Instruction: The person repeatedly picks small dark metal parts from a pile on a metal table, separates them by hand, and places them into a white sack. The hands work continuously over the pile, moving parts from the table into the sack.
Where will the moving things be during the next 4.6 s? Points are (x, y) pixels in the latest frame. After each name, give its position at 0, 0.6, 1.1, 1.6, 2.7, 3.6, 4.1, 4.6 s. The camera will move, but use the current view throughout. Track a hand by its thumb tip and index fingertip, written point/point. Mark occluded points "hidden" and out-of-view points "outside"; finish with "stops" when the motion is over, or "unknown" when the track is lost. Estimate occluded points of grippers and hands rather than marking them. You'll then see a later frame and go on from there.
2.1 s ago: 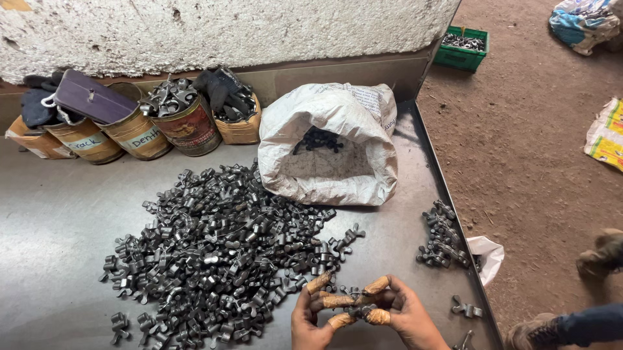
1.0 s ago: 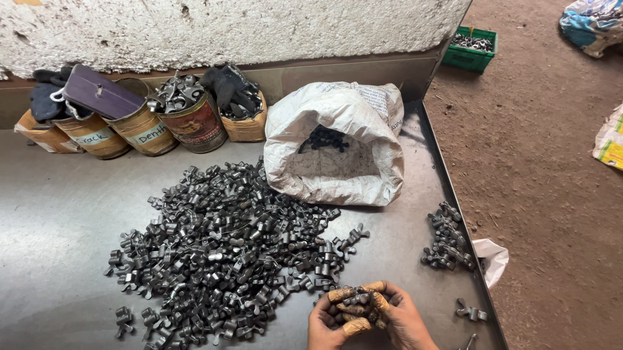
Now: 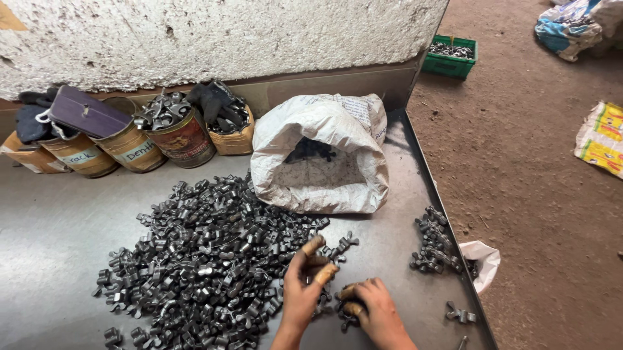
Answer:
bunch of dark metal clips: (348, 309) (363, 278) (373, 293) (379, 297) (433, 313) hidden hidden hidden
bunch of dark metal clips: hidden (353, 317) (353, 317) (353, 317) (353, 317) (357, 282) (343, 264) (346, 272)
left hand: (333, 268)/(320, 240) (331, 323)/(319, 299) (336, 322)/(326, 301) (334, 323)/(326, 301) (339, 324)/(330, 305) (343, 301)/(331, 275) (345, 275)/(336, 256) (346, 282)/(339, 270)
right hand: (347, 307)/(345, 294) (370, 290)/(371, 270) (387, 297)/(378, 284) (392, 302)/(385, 286) (431, 317)/(435, 302) (367, 286)/(365, 271) (359, 273)/(354, 260) (363, 275)/(358, 260)

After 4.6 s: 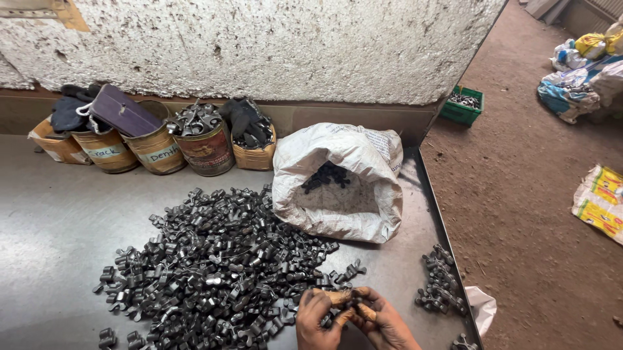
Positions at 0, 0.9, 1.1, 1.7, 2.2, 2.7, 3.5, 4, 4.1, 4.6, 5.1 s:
bunch of dark metal clips: (348, 301) (348, 320) (426, 335) hidden hidden hidden hidden hidden hidden hidden hidden
bunch of dark metal clips: hidden hidden hidden hidden (366, 332) (357, 329) (355, 332) (356, 333) (346, 328) hidden hidden
small dark metal clip: (354, 269) (354, 269) (354, 269) (354, 269) (354, 269) (354, 269) (354, 269) (354, 269) (354, 269) (352, 275) (355, 300)
left hand: (347, 312)/(341, 298) (334, 318)/(332, 310) (319, 322)/(311, 300) (312, 339)/(313, 295) (332, 346)/(326, 303) (347, 329)/(344, 304) outside/(348, 322) (351, 336)/(341, 325) (348, 338)/(330, 318) (333, 339)/(317, 299) (348, 322)/(337, 295)
right hand: (363, 307)/(359, 291) (358, 328)/(358, 311) (416, 339)/(423, 326) (323, 348)/(340, 299) (371, 349)/(376, 315) (366, 342)/(368, 310) (375, 325)/(364, 318) (368, 325)/(357, 324) (359, 327)/(357, 324) (356, 286)/(349, 269) (375, 305)/(371, 284)

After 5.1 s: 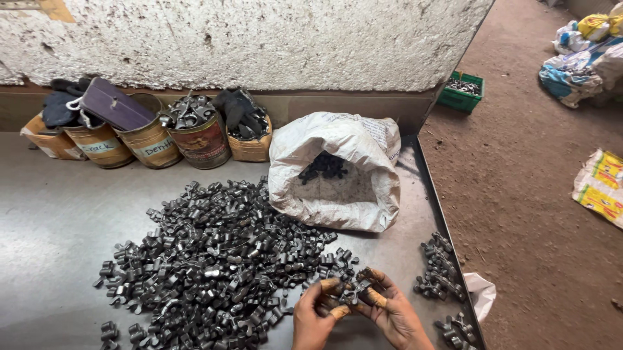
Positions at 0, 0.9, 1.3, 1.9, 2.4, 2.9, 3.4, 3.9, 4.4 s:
small dark metal clip: (354, 289) (387, 280) (428, 249) hidden hidden hidden hidden hidden hidden
bunch of dark metal clips: hidden hidden hidden (348, 290) (353, 307) (358, 310) (361, 313) hidden hidden
bunch of dark metal clips: hidden hidden hidden hidden hidden hidden hidden (340, 275) (345, 294)
left hand: (348, 310)/(337, 284) (347, 317)/(339, 298) (334, 322)/(323, 285) (337, 312)/(323, 280) (329, 299)/(340, 299) (352, 320)/(349, 305) (354, 325)/(346, 308) (318, 248)/(313, 230) (316, 294)/(322, 281)
right hand: (374, 293)/(370, 273) (389, 286)/(391, 274) (428, 255)/(431, 245) (360, 298)/(361, 282) (372, 308)/(367, 292) (372, 303)/(361, 292) (373, 302)/(358, 303) (353, 284)/(337, 268) (359, 299)/(359, 286)

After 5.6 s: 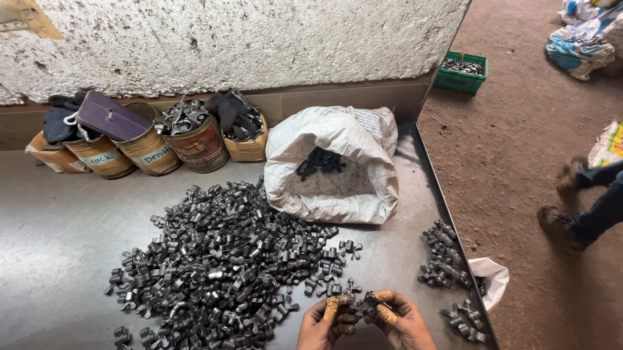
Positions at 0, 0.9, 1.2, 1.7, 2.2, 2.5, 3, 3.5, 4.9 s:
bunch of dark metal clips: hidden hidden hidden (348, 291) (359, 307) (360, 313) (367, 317) (357, 306) hidden
left hand: (337, 303)/(346, 299) (332, 300)/(342, 294) (347, 305)/(351, 301) (325, 267)/(312, 245) (355, 315)/(332, 272) (360, 320)/(337, 276) (362, 324)/(353, 284) (348, 311)/(341, 300) (353, 272)/(344, 250)
right hand: (382, 306)/(378, 293) (377, 296)/(367, 294) (373, 301)/(365, 303) (338, 305)/(354, 273) (371, 316)/(369, 288) (372, 321)/(363, 293) (368, 320)/(359, 294) (371, 303)/(362, 295) (375, 255)/(369, 241)

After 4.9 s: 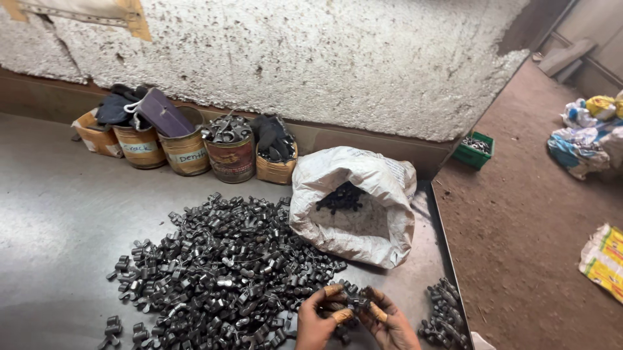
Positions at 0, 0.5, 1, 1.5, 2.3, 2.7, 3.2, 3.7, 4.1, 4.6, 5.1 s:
bunch of dark metal clips: (356, 297) (350, 305) (393, 296) hidden hidden hidden hidden hidden hidden hidden hidden
bunch of dark metal clips: hidden hidden hidden hidden (378, 321) (372, 331) (361, 316) (358, 317) (362, 329) (353, 329) hidden
left hand: (348, 314)/(342, 289) (347, 317)/(342, 299) (344, 331)/(333, 310) (339, 344)/(331, 308) (344, 343)/(331, 302) (339, 333)/(328, 302) (346, 338)/(338, 305) (351, 332)/(345, 312) (355, 340)/(352, 317) (349, 340)/(344, 328) (331, 302)/(328, 288)
right hand: (372, 301)/(367, 286) (368, 310)/(363, 296) (387, 298)/(389, 291) (371, 293)/(356, 278) (377, 334)/(375, 311) (365, 347)/(373, 316) (379, 321)/(378, 305) (373, 321)/(368, 307) (374, 319)/(361, 312) (365, 330)/(362, 328) (354, 331)/(351, 310)

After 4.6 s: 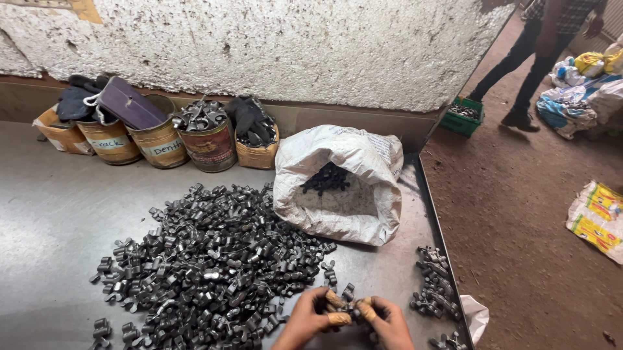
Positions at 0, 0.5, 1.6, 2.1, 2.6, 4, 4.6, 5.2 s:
bunch of dark metal clips: hidden (348, 296) (351, 318) (352, 320) hidden hidden hidden hidden
left hand: (345, 317)/(340, 305) (325, 282)/(321, 269) (353, 330)/(347, 306) (349, 326)/(343, 311) (320, 259)/(311, 236) (343, 324)/(336, 304) (293, 332)/(284, 291) (296, 335)/(288, 301)
right hand: (361, 305)/(358, 303) (351, 308)/(346, 288) (364, 318)/(347, 309) (359, 315)/(345, 311) (337, 328)/(345, 300) (359, 307)/(347, 302) (352, 269)/(354, 252) (329, 312)/(322, 300)

